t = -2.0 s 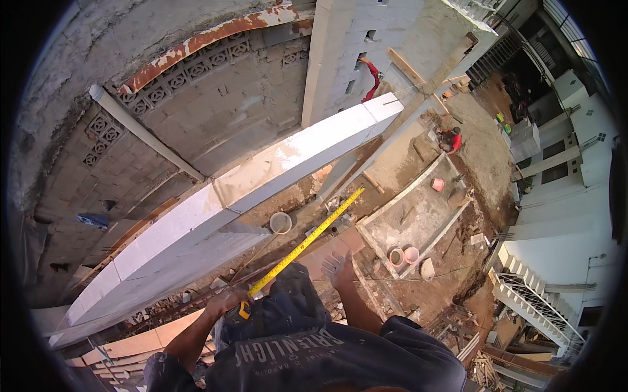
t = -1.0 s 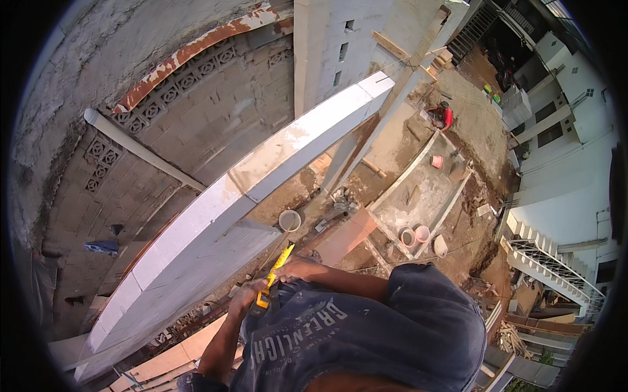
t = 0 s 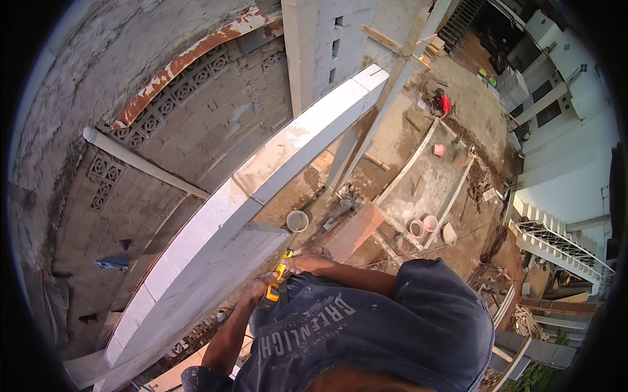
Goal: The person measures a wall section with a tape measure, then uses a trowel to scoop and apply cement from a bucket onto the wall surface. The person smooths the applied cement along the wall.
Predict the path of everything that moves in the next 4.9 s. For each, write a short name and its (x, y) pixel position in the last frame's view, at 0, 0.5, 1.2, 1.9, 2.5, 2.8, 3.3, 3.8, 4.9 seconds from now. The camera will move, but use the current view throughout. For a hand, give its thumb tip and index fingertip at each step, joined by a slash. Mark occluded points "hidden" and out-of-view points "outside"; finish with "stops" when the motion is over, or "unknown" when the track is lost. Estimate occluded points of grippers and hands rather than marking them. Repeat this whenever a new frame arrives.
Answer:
yellow and black tape measure: (272, 293) (326, 267) (396, 301) (406, 311) (414, 282) (445, 236) (466, 226) (498, 224) (454, 292)
left hand: (276, 272)/(280, 280) (312, 234)/(317, 240) (304, 215)/(300, 209) (250, 190)/(248, 185) (251, 195)/(248, 183) (316, 176)/(313, 172) (379, 129)/(389, 115) (370, 141)/(378, 138) (397, 62)/(396, 59)
right hand: (281, 260)/(284, 263) (317, 251)/(309, 250) (398, 285)/(392, 292) (403, 312)/(398, 318) (420, 262)/(414, 270) (452, 211)/(446, 219) (459, 206)/(460, 210) (491, 209)/(493, 207) (451, 278)/(452, 286)

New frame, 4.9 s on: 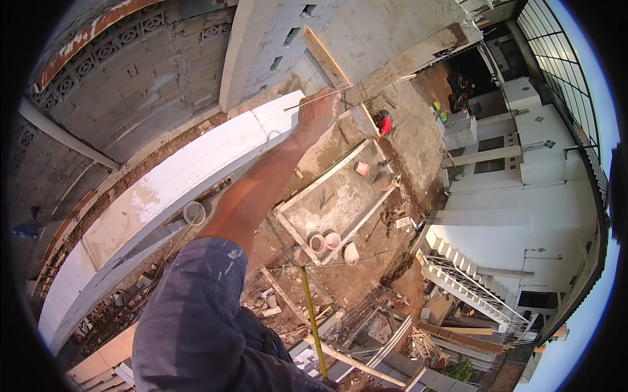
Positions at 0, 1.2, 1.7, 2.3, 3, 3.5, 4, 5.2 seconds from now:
yellow and black tape measure: (325, 377) (301, 363) (295, 364) (296, 359) (295, 362) (293, 361) (293, 364) (301, 306)
left hand: (335, 100)/(337, 95) (308, 134)/(306, 135) (328, 179)/(325, 178) (320, 151)/(319, 147) (330, 86)/(325, 84) (328, 79)/(323, 77) (318, 49)/(316, 47) (102, 258)/(92, 257)
right hand: (324, 364)/(324, 370) (298, 359)/(296, 365) (286, 365)/(290, 368) (292, 362)/(295, 364) (285, 364)/(291, 366) (287, 361)/(289, 364) (288, 356)/(288, 360) (291, 306)/(299, 312)

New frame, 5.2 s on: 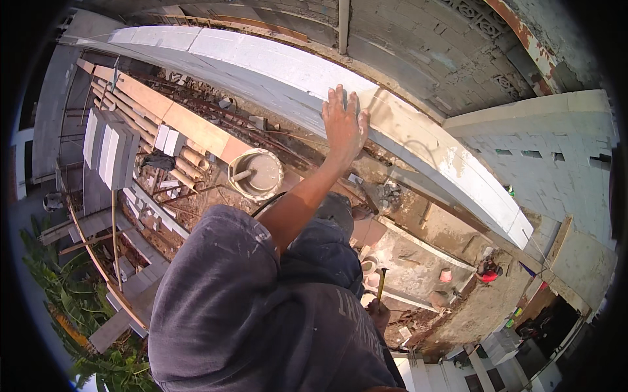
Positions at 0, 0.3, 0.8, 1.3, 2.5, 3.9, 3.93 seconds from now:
yellow and black tape measure: (376, 307) (380, 294) (383, 236) (357, 204) (188, 34) (128, 35) (128, 35)
left hand: (366, 115)/(357, 100) (363, 103)/(344, 85) (362, 110)/(353, 81) (358, 111)/(355, 82) (129, 192)/(131, 194) (116, 194)/(120, 197) (118, 200)/(123, 203)
right hand: (374, 300)/(368, 307) (382, 279)/(378, 287) (390, 214)/(386, 217) (379, 179)/(364, 184) (201, 26)/(215, 17) (135, 30)/(139, 32) (135, 29)/(139, 31)

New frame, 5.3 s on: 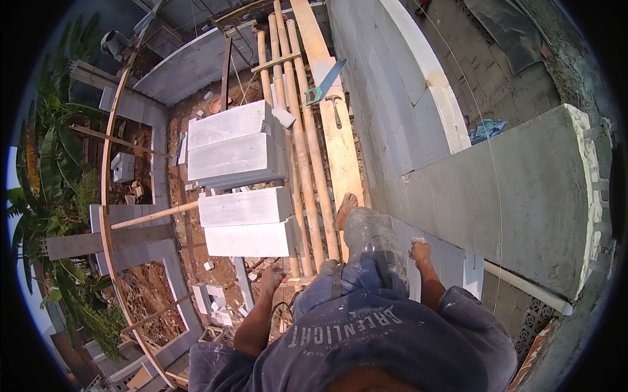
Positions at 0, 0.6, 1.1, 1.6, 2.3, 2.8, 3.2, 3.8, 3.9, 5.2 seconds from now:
steel claw hammer: (336, 110) (336, 110) (335, 108) (365, 155) (311, 218) (274, 260) (274, 279) hidden hidden hidden
left hand: (285, 270)/(282, 269) (319, 219)/(310, 203) (305, 187)/(302, 180) (298, 185)/(303, 179) (382, 105)/(388, 104) (428, 231)/(435, 232) (409, 237)/(414, 236) (440, 362)/(450, 368) (443, 363)/(454, 368) (429, 382)/(444, 381)
right hand: (411, 239)/(410, 241) (369, 163)/(370, 164) (339, 129)/(342, 122) (355, 179)/(358, 182) (297, 260)/(291, 260) (276, 252)/(274, 249) (281, 265)/(278, 265) (335, 327)/(331, 318) (338, 338)/(334, 330) outside/(321, 391)

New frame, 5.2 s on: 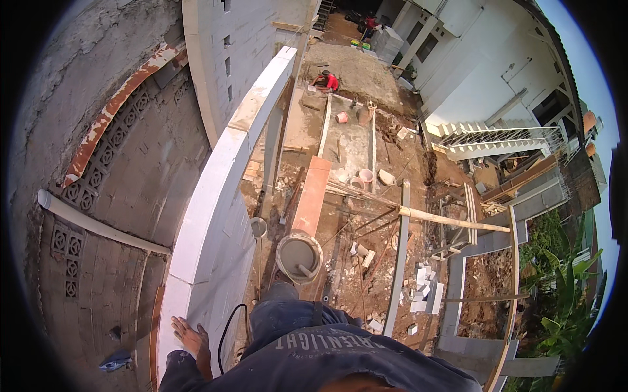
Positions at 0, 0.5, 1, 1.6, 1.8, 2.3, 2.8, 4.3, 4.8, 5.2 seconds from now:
steel claw hammer: hidden hidden hidden (366, 118) (370, 94) (340, 34) (284, 19) (283, 19) (273, 19) (282, 24)
left hand: (198, 328)/(176, 318) (201, 330)/(179, 322) (243, 194)/(243, 187) (245, 113)/(233, 110) (246, 114)/(236, 112) stops
right hand: (347, 324)/(351, 327) (351, 279)/(353, 284) (360, 246)/(364, 243) (366, 127)/(372, 131) (367, 103)/(370, 106) (348, 41)/(347, 43) (292, 17)/(294, 16) (292, 15)/(292, 13) (286, 17)/(290, 13) (291, 20)/(291, 15)

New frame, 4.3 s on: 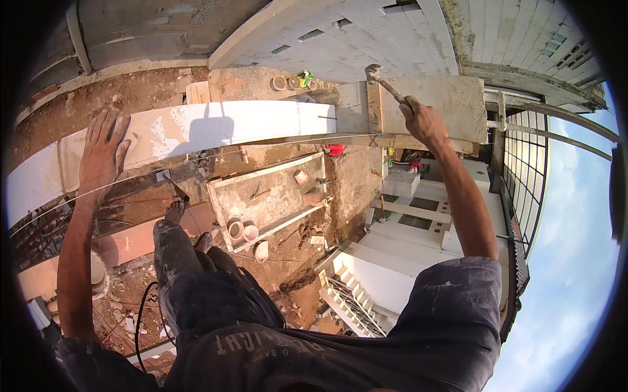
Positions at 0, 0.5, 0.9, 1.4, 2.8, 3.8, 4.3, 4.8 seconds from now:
steel claw hammer: (391, 90) (383, 70) (379, 91) (387, 108) (309, 154) (270, 165) (396, 119) (381, 104)
right hand: (404, 106)/(409, 104) (397, 97)/(408, 101) (392, 107)/(403, 103) (402, 117)/(417, 113) (307, 136)/(295, 136) (258, 150)/(250, 159) (411, 143)/(424, 138) (397, 116)/(414, 114)

